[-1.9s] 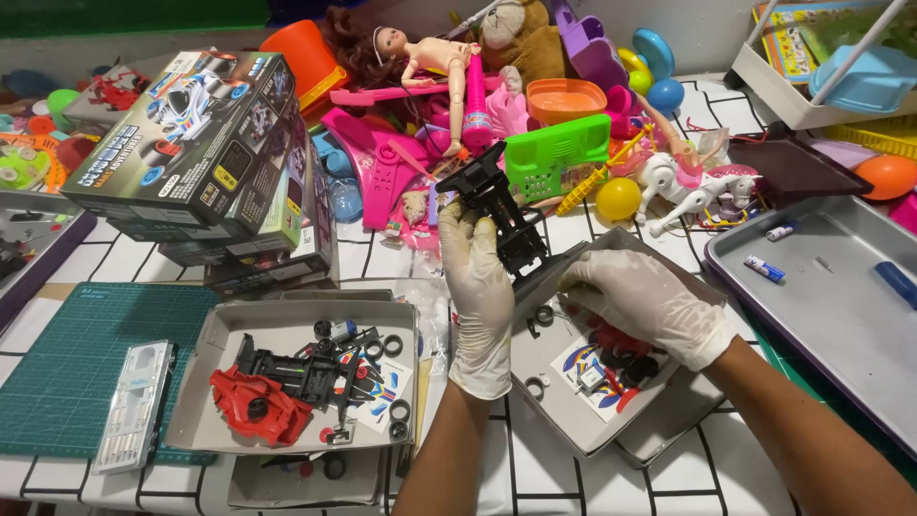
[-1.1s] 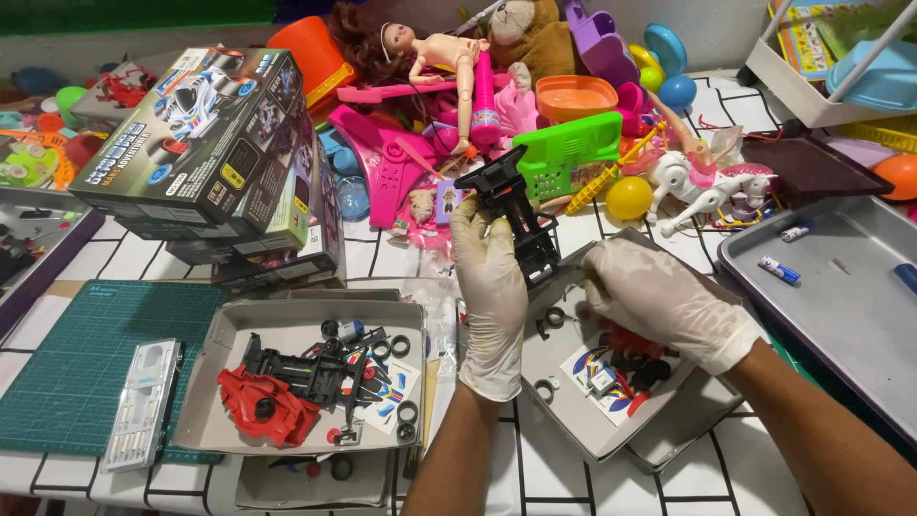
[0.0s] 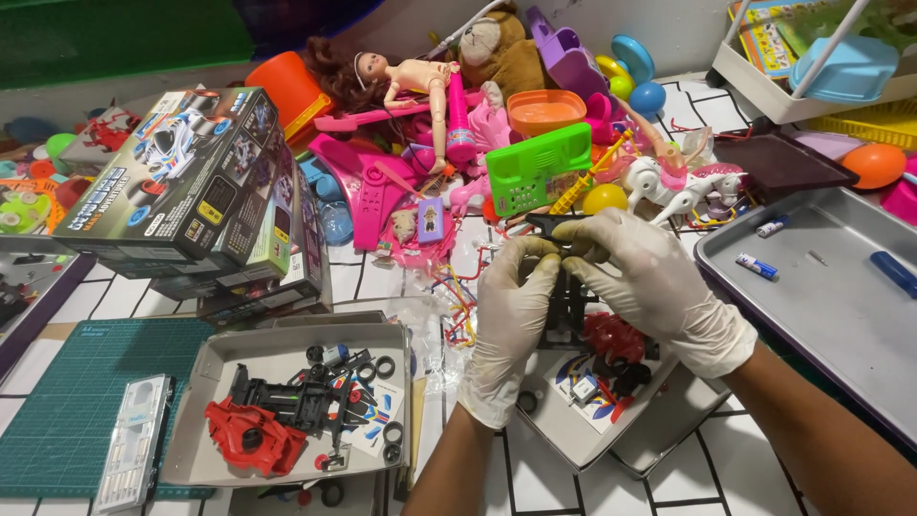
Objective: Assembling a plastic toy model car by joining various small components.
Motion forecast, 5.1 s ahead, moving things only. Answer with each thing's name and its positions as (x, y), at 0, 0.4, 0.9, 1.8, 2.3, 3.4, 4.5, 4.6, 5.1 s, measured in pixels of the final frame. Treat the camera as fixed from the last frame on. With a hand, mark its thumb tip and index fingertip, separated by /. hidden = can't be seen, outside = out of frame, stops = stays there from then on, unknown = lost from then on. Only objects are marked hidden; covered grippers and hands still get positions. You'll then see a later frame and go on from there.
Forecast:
black toy car chassis: (565, 282) (554, 255) (557, 249) (571, 258) (572, 263) (565, 259) (562, 257) (559, 251) (529, 213)
left hand: (554, 257)/(553, 250) (547, 283)/(557, 221) (546, 261)/(541, 213) (557, 269)/(556, 217) (568, 256)/(565, 246) (536, 280)/(558, 231) (555, 255)/(551, 248) (549, 254)/(553, 241) (550, 262)/(503, 194)
right hand: (565, 256)/(562, 238) (581, 238)/(573, 232) (572, 242)/(561, 222) (583, 238)/(572, 215) (579, 245)/(576, 224) (578, 249)/(566, 240) (572, 248)/(569, 235) (578, 242)/(581, 229) (580, 239)/(570, 230)

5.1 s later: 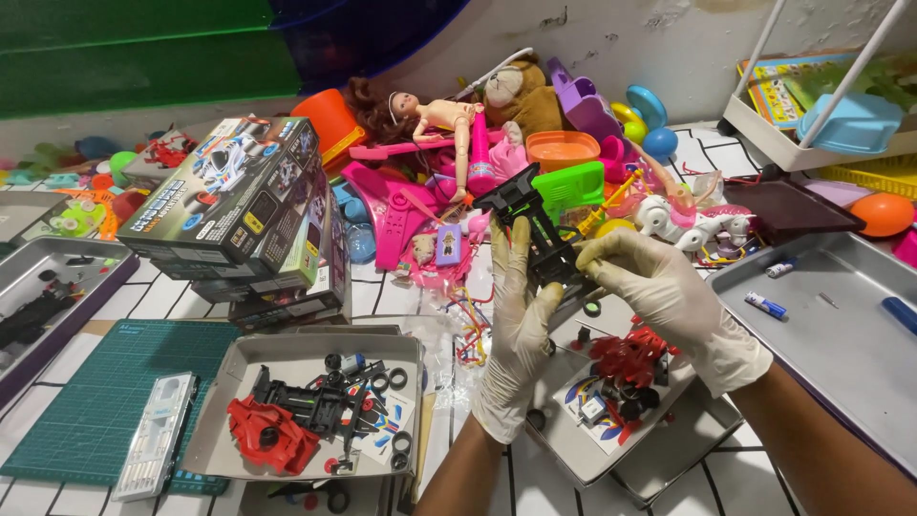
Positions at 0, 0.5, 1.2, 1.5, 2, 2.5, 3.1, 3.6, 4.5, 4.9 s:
black toy car chassis: (540, 239) (557, 286) (561, 246) (565, 262) (585, 299) (582, 303) (582, 304) (580, 301) (589, 306) (587, 309)
left hand: (557, 283)/(517, 220) (535, 265)/(488, 205) (544, 286)/(526, 238) (562, 299)/(568, 264) (611, 307)/(598, 267) (604, 302)/(599, 269) (586, 299)/(587, 268) (600, 299)/(596, 268) (596, 303)/(594, 281) (590, 300)/(591, 289)
right hand: (587, 266)/(579, 258) (594, 288)/(589, 283) (629, 256)/(633, 232) (612, 260)/(608, 246) (597, 258)/(594, 253) (596, 265)/(591, 271) (593, 273)/(593, 273) (599, 274)/(595, 271) (601, 270)/(602, 267) (599, 269)/(595, 274)

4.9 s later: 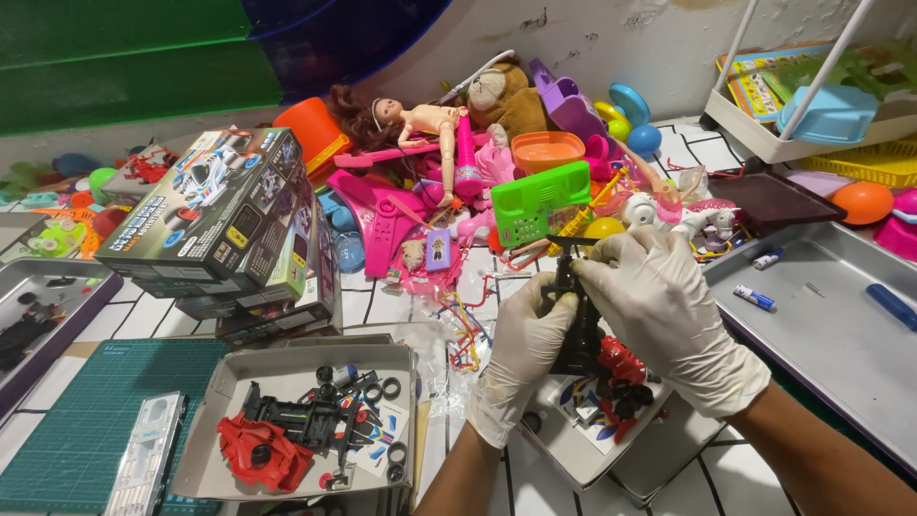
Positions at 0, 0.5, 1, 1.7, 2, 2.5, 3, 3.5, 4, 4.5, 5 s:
black toy car chassis: (576, 308) (573, 306) (570, 306) (495, 269) (492, 269) (498, 267) (541, 287) (564, 297) (567, 301) (564, 305) (550, 297)
left hand: (579, 298)/(580, 288) (583, 297)/(585, 281) (586, 300)/(582, 278) (484, 264)/(468, 249) (484, 264)/(467, 247) (502, 267)/(480, 240) (535, 279)/(530, 252) (564, 299)/(560, 259) (572, 300)/(566, 259) (576, 298)/(561, 259) (555, 288)/(506, 230)
right hand: (586, 268)/(581, 272) (604, 272)/(576, 271) (607, 267)/(574, 267) (585, 336)/(580, 322) (552, 368)/(568, 351) (556, 372)/(561, 349) (603, 272)/(595, 248) (591, 270)/(585, 265) (585, 269)/(581, 263) (575, 261)/(568, 256) (589, 264)/(589, 249)

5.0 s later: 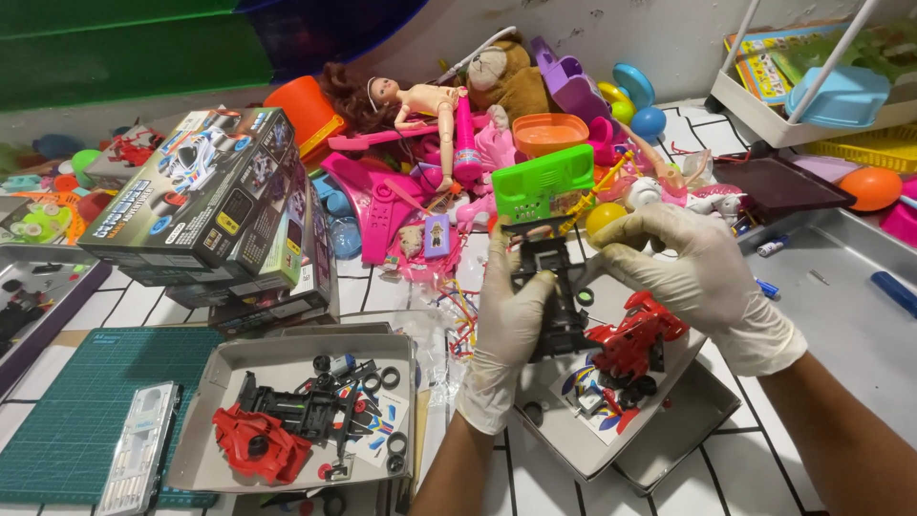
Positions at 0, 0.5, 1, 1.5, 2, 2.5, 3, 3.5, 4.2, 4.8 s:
black toy car chassis: (553, 287) (494, 264) (510, 267) (508, 267) (519, 258) (556, 283) (576, 298) stops
left hand: (559, 277)/(508, 216) (492, 263)/(445, 235) (500, 257)/(460, 226) (500, 255)/(460, 225) (506, 253)/(464, 222) (551, 274)/(525, 230) (575, 291)/(553, 238) (579, 292)/(552, 237) (577, 292)/(552, 247) (584, 283)/(583, 256)
right hand: (595, 253)/(595, 237) (583, 309)/(577, 312) (533, 344)/(539, 328) (543, 352)/(536, 325) (556, 327)/(553, 292) (622, 260)/(627, 237) (590, 269)/(577, 262) (593, 271)/(585, 266) (594, 260)/(590, 254) (601, 253)/(592, 248)

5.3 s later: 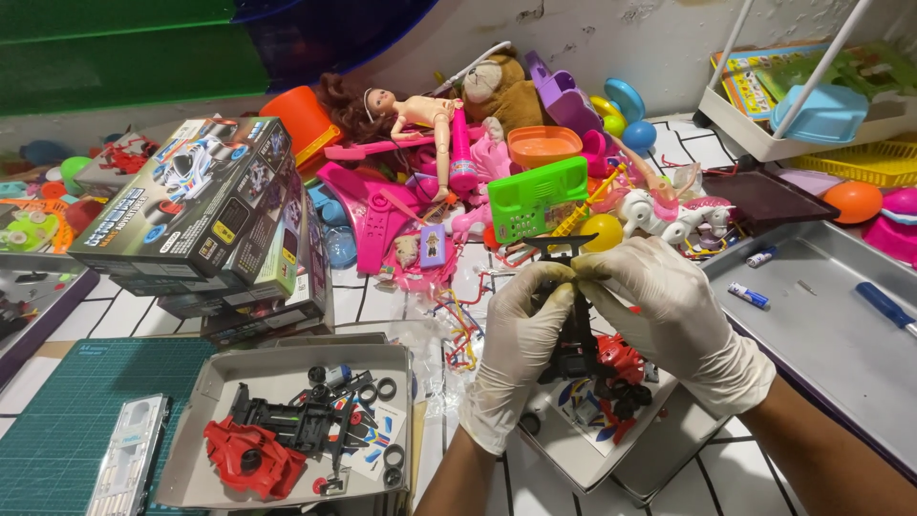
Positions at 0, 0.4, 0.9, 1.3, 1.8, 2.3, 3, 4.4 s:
left hand: (571, 289)/(571, 278) (578, 296)/(579, 263) (579, 301)/(575, 243) (578, 303)/(580, 247) (577, 302)/(572, 242) (575, 299)/(561, 235) (574, 298)/(566, 244) (574, 292)/(563, 251)
right hand: (581, 276)/(574, 274) (603, 255)/(604, 267) (590, 281)/(590, 285) (593, 278)/(590, 281) (593, 282)/(586, 275) (598, 283)/(585, 281) (605, 286)/(575, 275) (598, 291)/(570, 275)

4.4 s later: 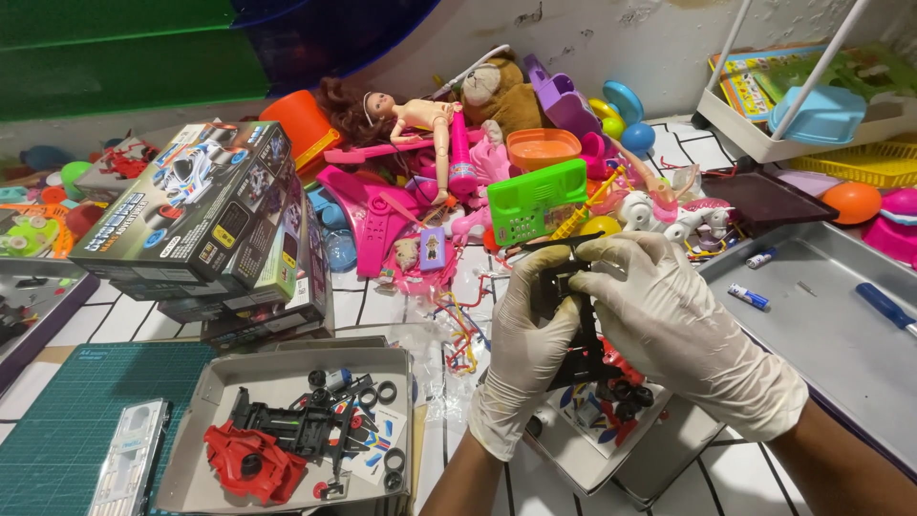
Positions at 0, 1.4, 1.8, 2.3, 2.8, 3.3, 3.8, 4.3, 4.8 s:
black toy car chassis: (573, 310) (490, 270) (487, 277) (491, 274) (489, 274) (492, 278) (548, 299) (579, 315) (584, 312)
small silver motor: (587, 411) hidden (567, 394) hidden hidden hidden hidden (591, 274) (596, 282)
left hand: (576, 294)/(565, 254) (484, 262)/(430, 211) (480, 259)/(426, 214) (483, 268)/(463, 224) (492, 264)/(493, 242) (494, 263)/(487, 240) (564, 283)/(562, 259) (595, 293)/(582, 272) (600, 295)/(587, 282)
right hand: (599, 293)/(571, 278) (574, 405)/(552, 380) (578, 413)/(569, 390) (543, 414)/(545, 411) (554, 406)/(562, 399) (563, 400)/(555, 390) (605, 276)/(589, 264) (594, 261)/(587, 256) (605, 257)/(600, 253)

